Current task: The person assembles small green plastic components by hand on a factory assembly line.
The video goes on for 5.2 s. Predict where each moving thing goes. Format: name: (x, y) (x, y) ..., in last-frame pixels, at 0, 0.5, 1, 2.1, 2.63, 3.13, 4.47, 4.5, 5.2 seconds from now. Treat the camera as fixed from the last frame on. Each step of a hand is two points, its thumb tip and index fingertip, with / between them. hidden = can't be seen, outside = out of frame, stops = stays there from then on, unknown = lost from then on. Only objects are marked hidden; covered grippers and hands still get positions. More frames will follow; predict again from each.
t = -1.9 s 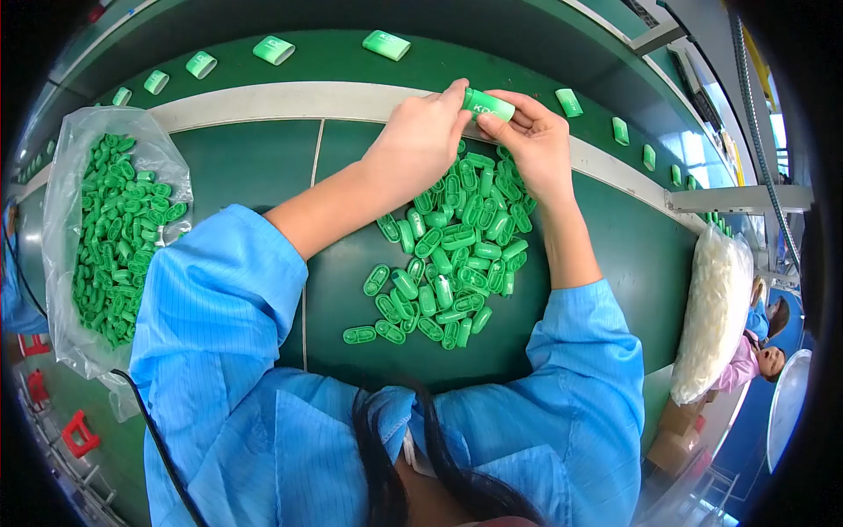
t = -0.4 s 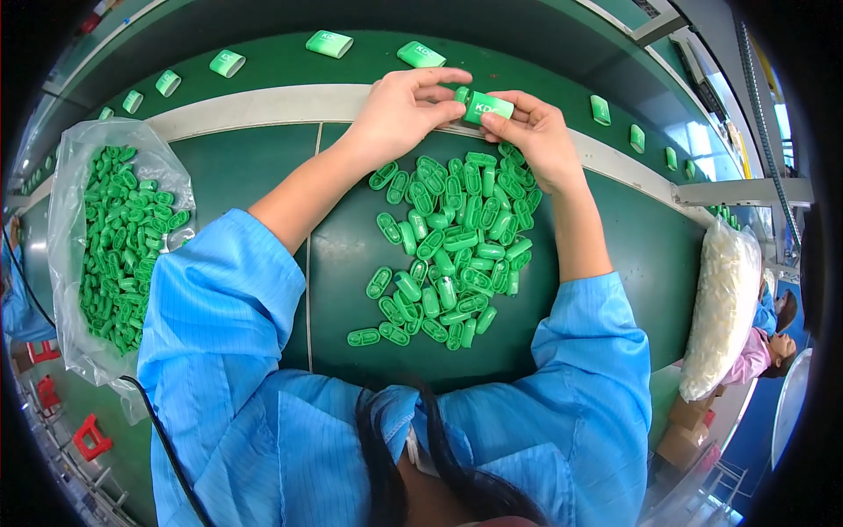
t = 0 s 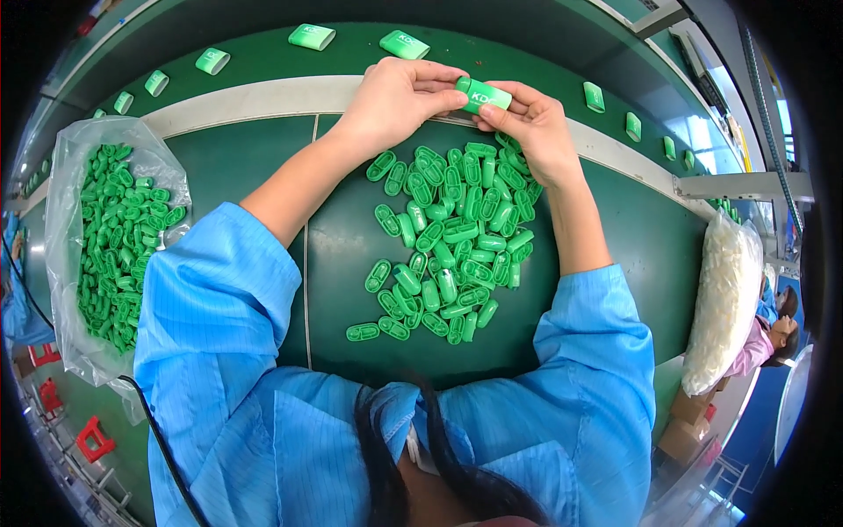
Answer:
green printed plastic shell: (404, 45) (404, 45) hidden (405, 97) (381, 24) (288, 39) stops
green printed plastic shell: (486, 96) (483, 99) (484, 59) (433, 43) stops
green printed plastic shell: (594, 96) (594, 96) (594, 96) (594, 96) (547, 84) (525, 80) (501, 86) (501, 85) (493, 85)
green oval cap: hidden hidden hidden hidden hidden hidden (454, 57) (458, 59) (470, 76)
left hand: (458, 99)/(459, 78) (460, 108)/(460, 75) (394, 64)/(402, 52) outside/(440, 7) (373, 25)/(379, 8) (367, 160)/(401, 157) (457, 67)/(459, 60) (461, 71)/(463, 63) (474, 98)/(473, 70)
right hand: (484, 111)/(478, 90) (478, 116)/(479, 92) (490, 60)/(494, 51) (395, 110)/(387, 99) (498, 40)/(507, 30) (531, 75)/(538, 72) (501, 98)/(498, 81) (506, 93)/(503, 78) (499, 99)/(502, 76)

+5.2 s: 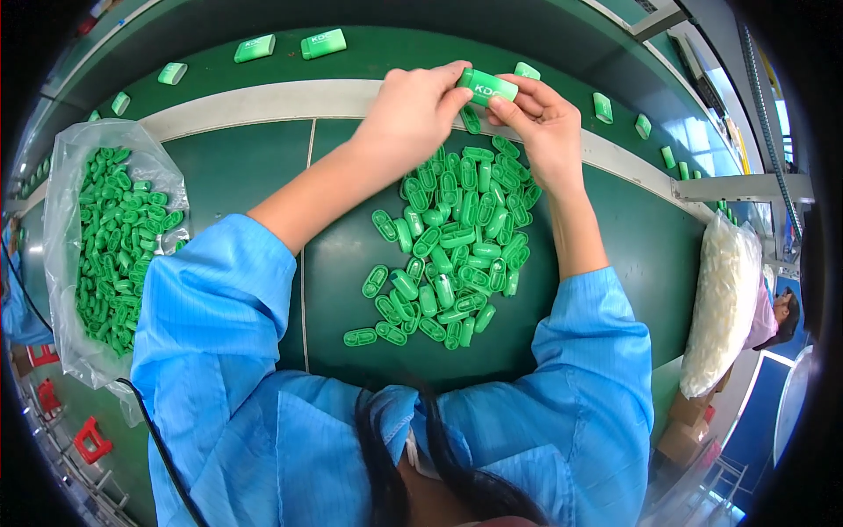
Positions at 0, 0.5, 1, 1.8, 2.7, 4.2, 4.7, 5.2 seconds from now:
green printed plastic shell: (489, 88) (458, 50) (224, 56) stops
green printed plastic shell: (527, 71) (527, 71) (501, 70) (485, 93) (480, 88) (378, 41) stops
green printed plastic shell: (602, 107) (602, 107) (602, 107) (602, 107) (602, 107) (482, 89) (484, 92) (489, 91)
green oval cap: (470, 120) (470, 120) (466, 106) (459, 82) hidden hidden hidden hidden
left hand: (469, 101)/(468, 73) (441, 43)/(436, 36) (455, 134)/(469, 126) (458, 95)/(458, 76) (455, 100)/(461, 74) (457, 80)/(453, 73) (465, 101)/(461, 75) (460, 101)/(461, 68)
right hand: (495, 102)/(498, 79) (513, 51)/(525, 42) (509, 67)/(518, 58) (483, 100)/(481, 82) (482, 101)/(486, 81) (479, 97)/(480, 81) (483, 106)/(485, 84) (484, 100)/(494, 82)

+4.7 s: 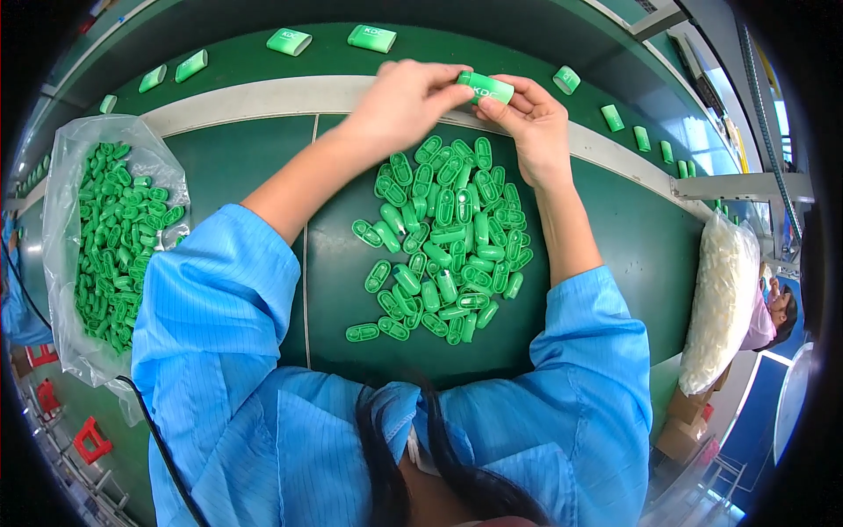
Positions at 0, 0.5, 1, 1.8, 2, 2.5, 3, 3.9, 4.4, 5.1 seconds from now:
green printed plastic shell: (486, 88) (490, 87) (488, 89) (246, 44) stops
green printed plastic shell: (566, 79) (566, 79) (566, 79) (566, 79) (522, 61) (488, 86) (479, 89) (456, 56) (351, 44) (351, 44)
green printed plastic shell: (613, 117) (613, 117) (613, 117) (613, 117) (613, 117) (613, 117) (613, 117) (527, 79) (519, 82) (490, 93)
green oval cap: hidden hidden hidden hidden hidden (490, 145) (490, 145) (490, 145) (480, 119) (464, 80)
left hand: (467, 97)/(462, 72) (462, 98)/(463, 65) (449, 115)/(456, 66) (463, 143)/(502, 139) (460, 146)/(485, 140) (449, 78)/(455, 64) (451, 86)/(457, 63) (448, 57)/(441, 42) (496, 125)/(487, 110) (462, 92)/(463, 75)
right hand: (484, 102)/(487, 81) (485, 96)/(495, 79) (481, 98)/(484, 83) (525, 62)/(533, 59) (523, 53)/(536, 47) (486, 93)/(484, 79) (482, 101)/(484, 78) (526, 74)/(538, 58) (512, 84)/(516, 73) (487, 101)/(485, 86)

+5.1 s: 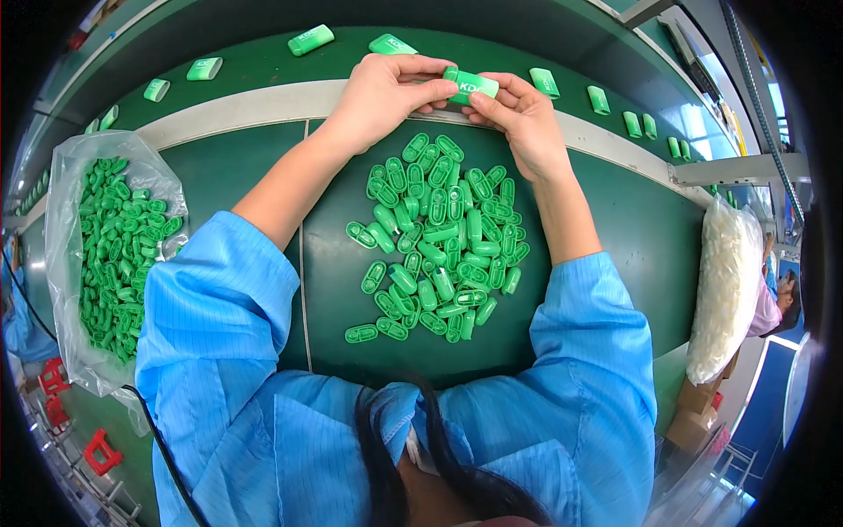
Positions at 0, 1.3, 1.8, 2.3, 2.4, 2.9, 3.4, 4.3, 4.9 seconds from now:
green printed plastic shell: (474, 88) (403, 44) stops
green printed plastic shell: (544, 83) (513, 78) (503, 86) (478, 92) (476, 91) (474, 89) (452, 60) (398, 52) (398, 52)
green printed plastic shell: (598, 100) (598, 100) (598, 100) (598, 100) (598, 100) (598, 100) (518, 70) (473, 89) (465, 90)
green oval cap: hidden hidden (421, 117) (454, 81) (454, 82) hidden hidden hidden hidden
green oval cap: hidden hidden (459, 141) (459, 141) (459, 141) (459, 141) (459, 141) (454, 80) hidden
left hand: (449, 90)/(450, 72) (416, 71)/(433, 51) (415, 132)/(439, 111) (453, 90)/(454, 63) (450, 91)/(448, 66) (449, 104)/(451, 64) (436, 53)/(440, 25) (454, 93)/(453, 69) (456, 105)/(453, 71)
right hand: (475, 97)/(473, 81) (509, 71)/(516, 59) (503, 83)/(505, 69) (477, 100)/(474, 83) (476, 103)/(474, 84) (473, 101)/(475, 79) (515, 55)/(521, 37) (476, 99)/(476, 84) (476, 103)/(479, 84)

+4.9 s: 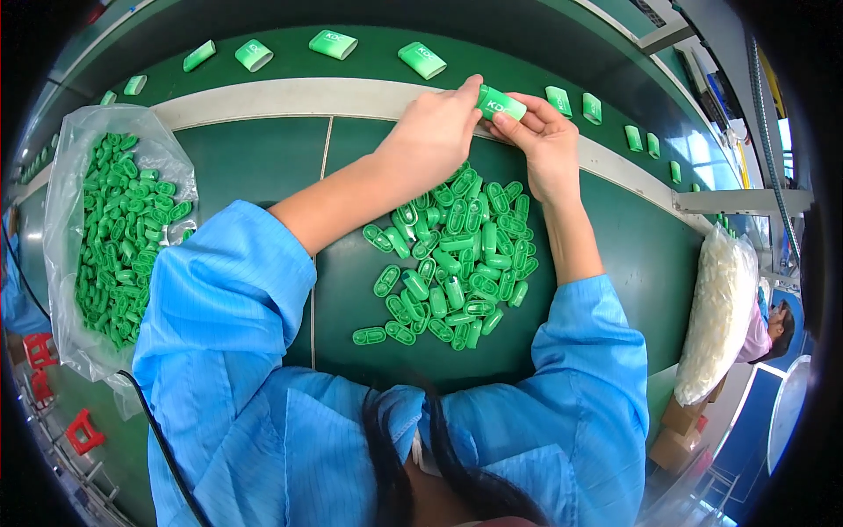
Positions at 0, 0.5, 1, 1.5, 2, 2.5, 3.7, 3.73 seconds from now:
green printed plastic shell: (501, 105) (482, 66) (461, 55) stops
green printed plastic shell: (558, 101) (541, 94) (538, 92) (506, 97) (502, 101) (498, 98) (446, 42) (446, 42)
green printed plastic shell: (593, 108) (593, 108) (593, 108) (593, 108) (593, 108) (593, 108) (512, 97) (508, 96)
green oval cap: hidden hidden (466, 154) (470, 86) (478, 89) hidden hidden hidden
left hand: (480, 115)/(479, 81) (467, 55)/(464, 34) (470, 163)/(470, 143) (471, 89)/(479, 73) (478, 102)/(478, 85) (470, 109)/(471, 78) (464, 110)/(467, 82) (466, 102)/(471, 78)
right hand: (499, 116)/(502, 97) (538, 65)/(542, 52) (533, 92)/(551, 80) (508, 103)/(508, 88) (499, 111)/(497, 89) (495, 110)/(497, 88) (512, 97)/(509, 86) (510, 98)/(507, 86)

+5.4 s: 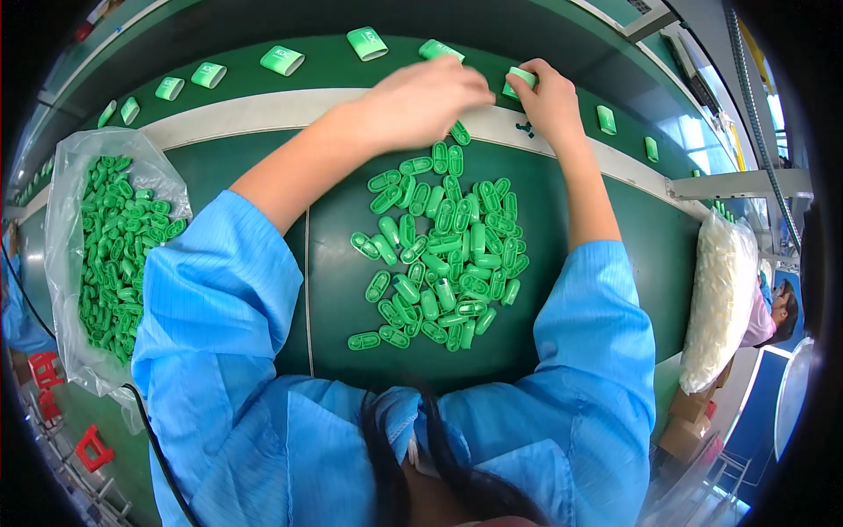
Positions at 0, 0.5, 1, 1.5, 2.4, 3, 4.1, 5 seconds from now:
green printed plastic shell: (520, 83) (482, 106) (479, 106) (476, 107) (422, 56) stops
green printed plastic shell: (618, 122) (618, 122) (618, 122) (618, 122) (508, 81) (479, 108) (476, 102) (428, 61)
green printed plastic shell: (606, 120) (606, 120) (606, 120) (606, 120) (606, 120) (606, 120) (606, 120) (516, 94)
green oval cap: (460, 133) (459, 90) (459, 96) hidden hidden hidden hidden hidden
left hand: (451, 101)/(473, 92) (458, 102)/(465, 83) (457, 107)/(460, 83) (455, 113)/(460, 81) (468, 166)/(448, 144) (455, 106)/(461, 77) (450, 111)/(452, 80) (437, 158)/(464, 142)
right hand: (514, 80)/(523, 68) (485, 112)/(485, 97) (486, 113)/(485, 95) (480, 117)/(482, 94) (500, 81)/(518, 63) (483, 113)/(481, 97) (475, 111)/(476, 92) (513, 100)/(518, 77)

